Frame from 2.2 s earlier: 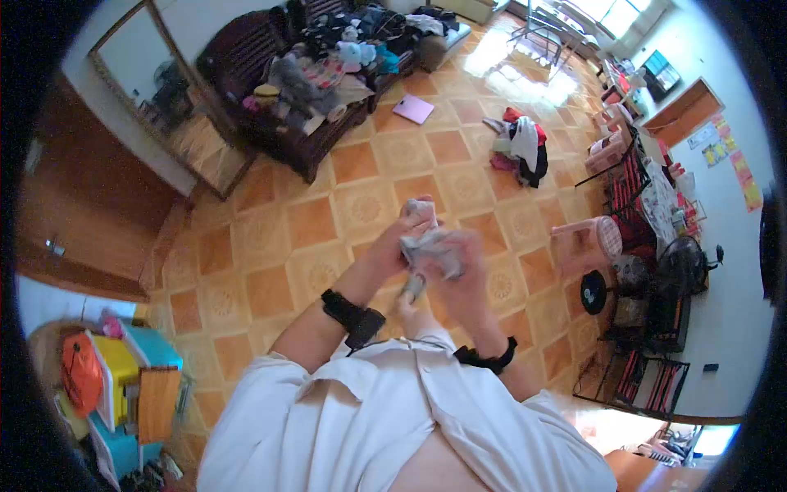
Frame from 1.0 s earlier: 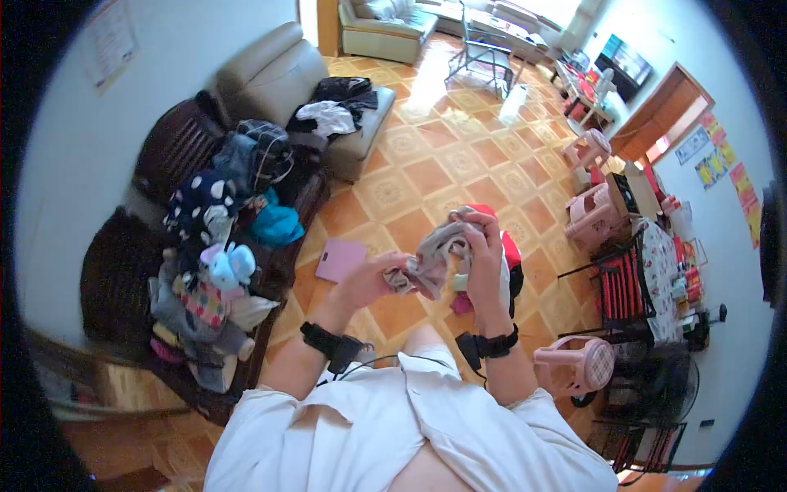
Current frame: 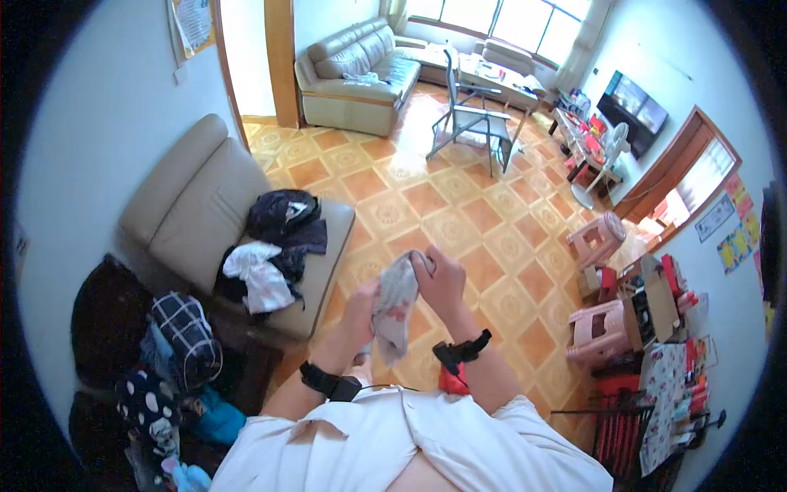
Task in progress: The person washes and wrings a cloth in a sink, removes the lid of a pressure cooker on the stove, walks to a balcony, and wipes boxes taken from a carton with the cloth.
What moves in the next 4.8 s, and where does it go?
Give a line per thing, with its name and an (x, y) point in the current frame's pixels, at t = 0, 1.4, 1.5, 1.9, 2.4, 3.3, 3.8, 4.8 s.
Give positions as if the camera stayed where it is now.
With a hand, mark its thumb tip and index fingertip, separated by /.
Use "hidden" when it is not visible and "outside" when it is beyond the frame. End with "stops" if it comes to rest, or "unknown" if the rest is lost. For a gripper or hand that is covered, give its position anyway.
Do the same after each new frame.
grey cloth with red flowers: (395, 303) (452, 72) (460, 69) (505, 94) (560, 107) (619, 135) (640, 151) (674, 183)
left hand: (384, 280)/(402, 281) (446, 65)/(449, 69) (458, 67)/(462, 73) (510, 91)/(511, 93) (564, 105)/(565, 108) (621, 131)/(621, 136) (641, 152)/(641, 155) (674, 187)/(674, 188)
right hand: (415, 256)/(424, 265) (464, 67)/(461, 70) (462, 60)/(462, 63) (513, 89)/(514, 92) (567, 106)/(567, 109) (626, 140)/(621, 141) (642, 147)/(643, 150) (673, 177)/(674, 178)

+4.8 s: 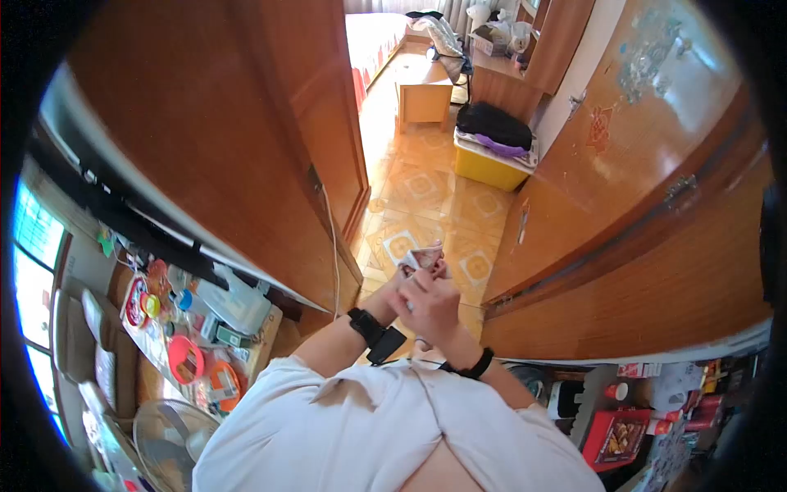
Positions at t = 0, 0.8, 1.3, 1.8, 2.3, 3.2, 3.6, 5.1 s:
grey cloth with red flowers: (421, 263) (424, 93) (402, 40) (362, 22) (312, 31) (256, 37) (227, 45) (172, 85)
left hand: (430, 247)/(438, 261) (411, 76)/(418, 77) (396, 44)/(402, 44) (350, 23)/(359, 25) (304, 28)/(308, 31) (247, 38)/(249, 37) (225, 48)/(227, 48) (155, 85)/(155, 87)
right hand: (399, 290)/(412, 295) (435, 85)/(432, 95) (395, 35)/(398, 36) (362, 26)/(357, 23) (311, 27)/(311, 27) (251, 34)/(253, 37) (225, 45)/(223, 45) (169, 86)/(167, 90)

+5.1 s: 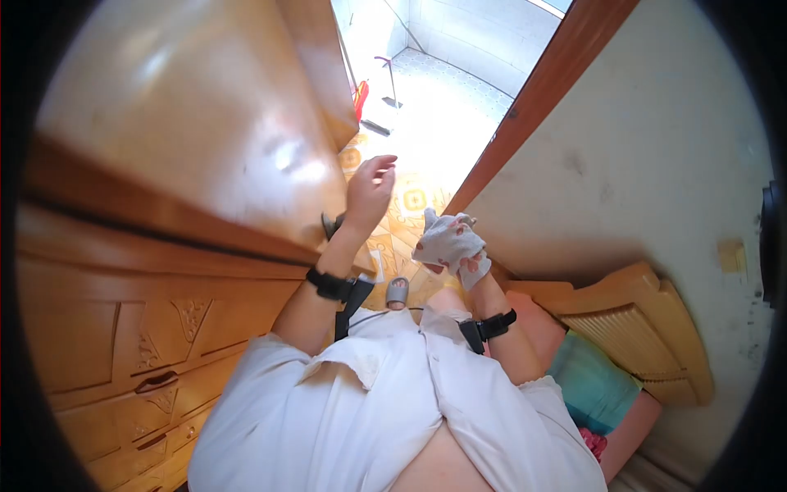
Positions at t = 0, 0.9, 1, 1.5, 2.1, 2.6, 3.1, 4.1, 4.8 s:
grey cloth with red flowers: (449, 245) (452, 191) (462, 186) (484, 115) (503, 58) (544, 37) (590, 53) (681, 125) (710, 194)
left hand: (391, 169)/(394, 160) (438, 175)/(433, 163) (447, 174)/(444, 159) (460, 103)/(461, 98) (488, 48)/(493, 48) (537, 32)/(538, 30) (590, 30)/(587, 31) (682, 116)/(677, 127) (716, 188)/(714, 194)
right hand: (430, 237)/(427, 221) (446, 175)/(430, 170) (454, 169)/(438, 166) (471, 101)/(460, 101) (502, 52)/(495, 51) (529, 31)/(538, 30) (580, 57)/(591, 63) (678, 119)/(683, 124) (710, 194)/(708, 199)

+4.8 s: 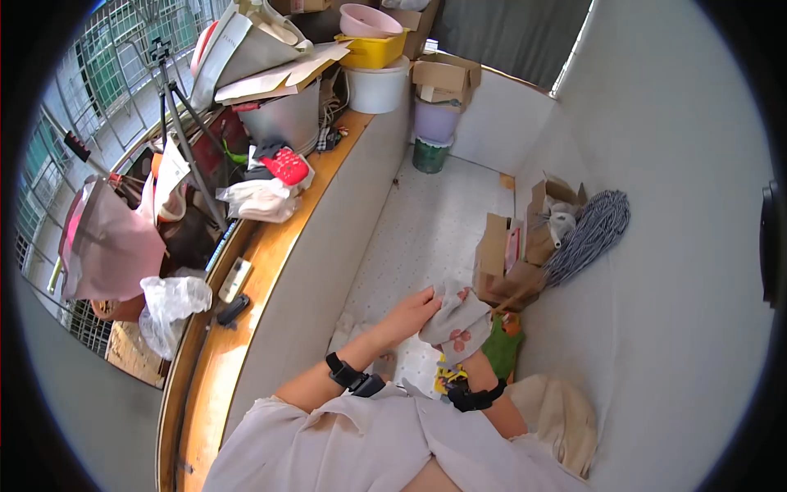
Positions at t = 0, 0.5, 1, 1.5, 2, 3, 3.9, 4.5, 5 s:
grey cloth with red flowers: (457, 321) (477, 201) (504, 120) (508, 98) (505, 76) (489, 63) (476, 46) stops
green and white box: hidden hidden (445, 67) (445, 67) (445, 67) (445, 67) (464, 52) (473, 53) (472, 54)
left hand: (441, 298)/(448, 296) (456, 189)/(458, 193) (491, 124)/(488, 125) (480, 78)/(481, 80) (456, 50)/(455, 51) (444, 65)/(444, 65) (470, 42)/(467, 42) stops
right hand: (448, 311)/(444, 291) (483, 199)/(472, 192) (507, 116)/(502, 113) (513, 92)/(509, 93) (511, 73)/(509, 73) (496, 61)/(493, 62) (470, 46)/(466, 42) (480, 42)/(472, 41) (480, 40)/(474, 41)

